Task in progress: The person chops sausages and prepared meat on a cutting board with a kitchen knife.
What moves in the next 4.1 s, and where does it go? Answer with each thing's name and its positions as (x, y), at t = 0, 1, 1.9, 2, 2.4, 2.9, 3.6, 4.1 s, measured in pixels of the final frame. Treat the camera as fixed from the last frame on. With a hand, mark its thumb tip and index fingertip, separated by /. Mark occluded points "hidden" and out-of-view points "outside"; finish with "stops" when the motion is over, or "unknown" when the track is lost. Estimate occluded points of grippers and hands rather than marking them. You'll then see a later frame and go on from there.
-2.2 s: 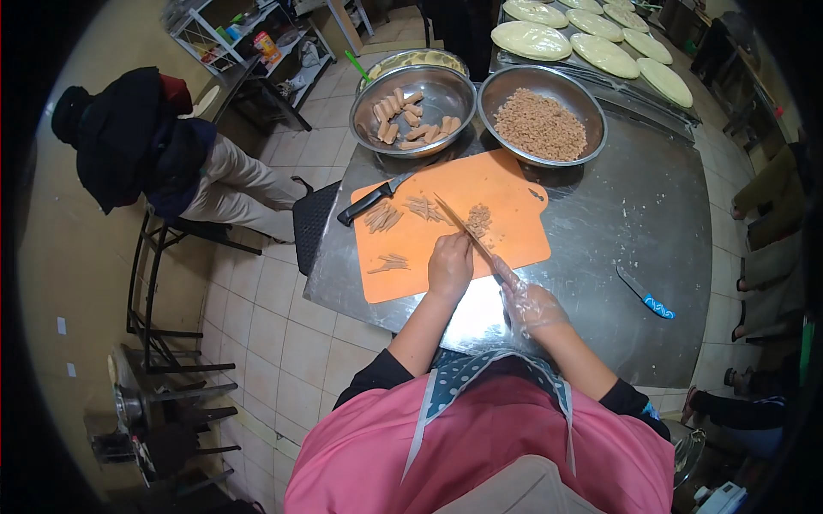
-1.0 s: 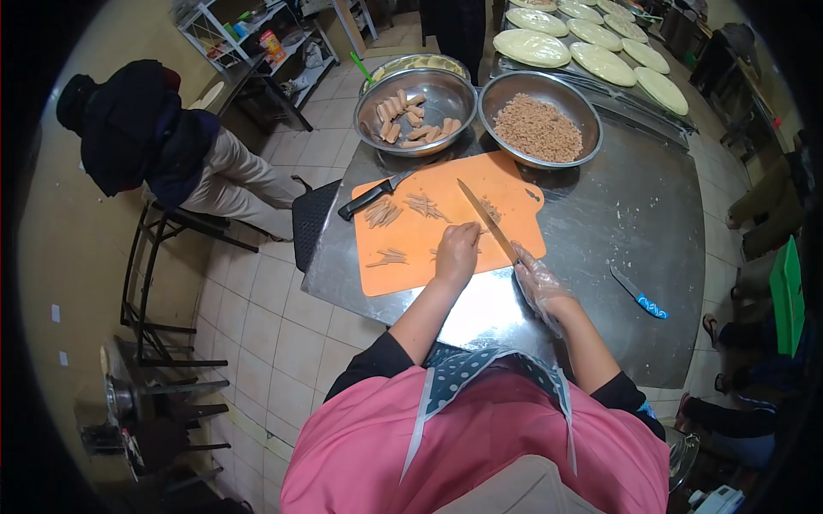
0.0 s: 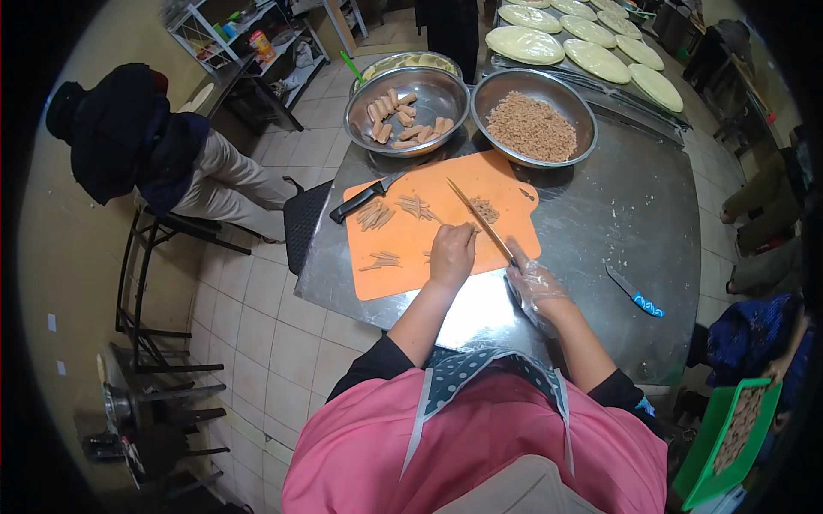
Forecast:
long kitchen knife with blue-black handle: (484, 224) (480, 232) (470, 232) (472, 238) (468, 238) (480, 223) (471, 233) (472, 240)
right hand: (511, 271)/(511, 242) (522, 279)/(536, 281) (509, 279)/(521, 277) (509, 287)/(521, 286) (508, 287)/(521, 286) (510, 267)/(521, 270) (509, 281)/(523, 281) (508, 287)/(521, 288)

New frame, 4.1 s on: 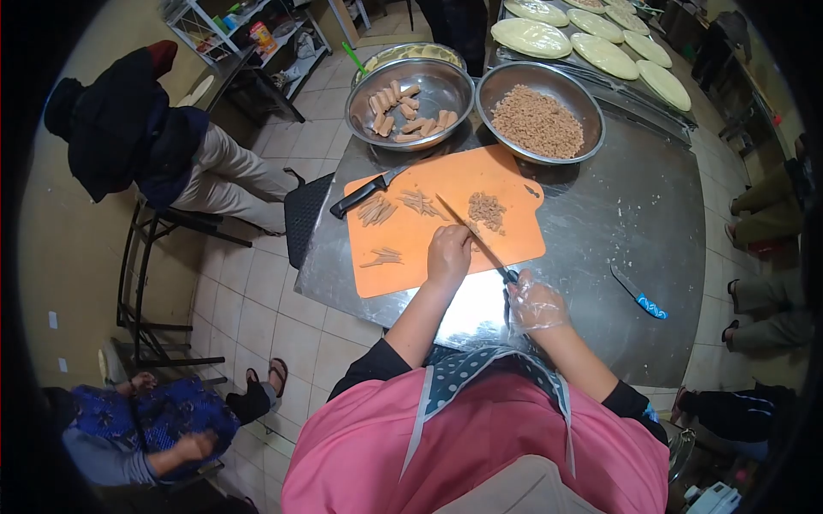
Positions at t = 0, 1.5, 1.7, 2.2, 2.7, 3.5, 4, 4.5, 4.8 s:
long kitchen knife with blue-black handle: (476, 238) (476, 228) (479, 242) (478, 244) (480, 246) (477, 241) (481, 248) (496, 230) (496, 228)
left hand: (469, 237)/(469, 234) (468, 235)/(467, 235) (468, 236)/(465, 236) (465, 238)/(463, 237) (464, 235)/(461, 234) (463, 236)/(460, 236) (436, 236)/(442, 222) (395, 256)/(394, 241) (387, 259)/(383, 249)
right hand: (512, 287)/(525, 287) (508, 276)/(519, 275) (514, 293)/(527, 291) (513, 296)/(527, 294) (517, 296)/(529, 293) (512, 292)/(523, 290) (520, 297)/(533, 296) (528, 272)/(540, 264) (531, 273)/(543, 268)

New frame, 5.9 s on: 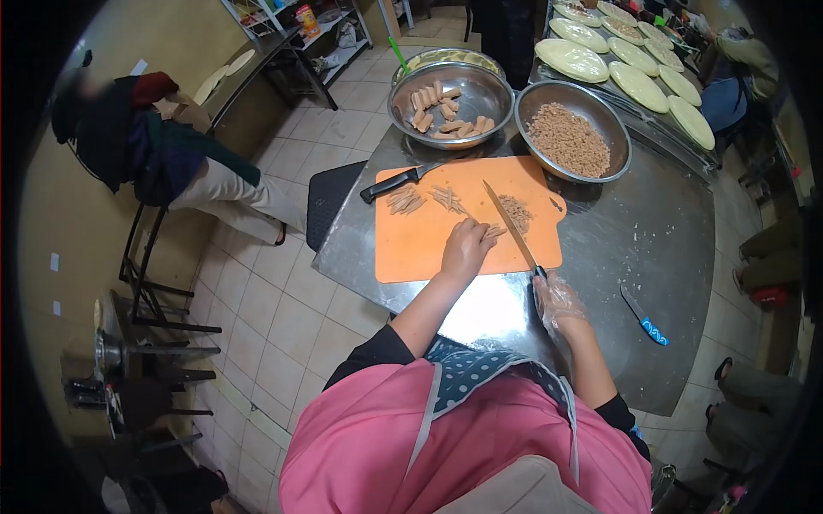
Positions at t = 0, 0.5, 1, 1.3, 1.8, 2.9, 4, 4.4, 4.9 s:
long kitchen knife with blue-black handle: (513, 230) (506, 230) (506, 233) (505, 234) (500, 231) (492, 239) (508, 230) stops
left hand: (494, 243)/(487, 230) (486, 247)/(481, 235) (500, 239)/(498, 231) (498, 241)/(498, 230) (494, 241)/(496, 235) (490, 244)/(488, 243) (501, 237)/(502, 237) (497, 237)/(496, 238) (497, 238)/(495, 239)
right hand: (540, 278)/(550, 281) (531, 280)/(542, 285) (531, 283)/(541, 289) (531, 286)/(542, 288) (527, 282)/(537, 283) (516, 291)/(527, 293) (529, 279)/(539, 282) (525, 278)/(535, 279) (528, 285)/(539, 286)

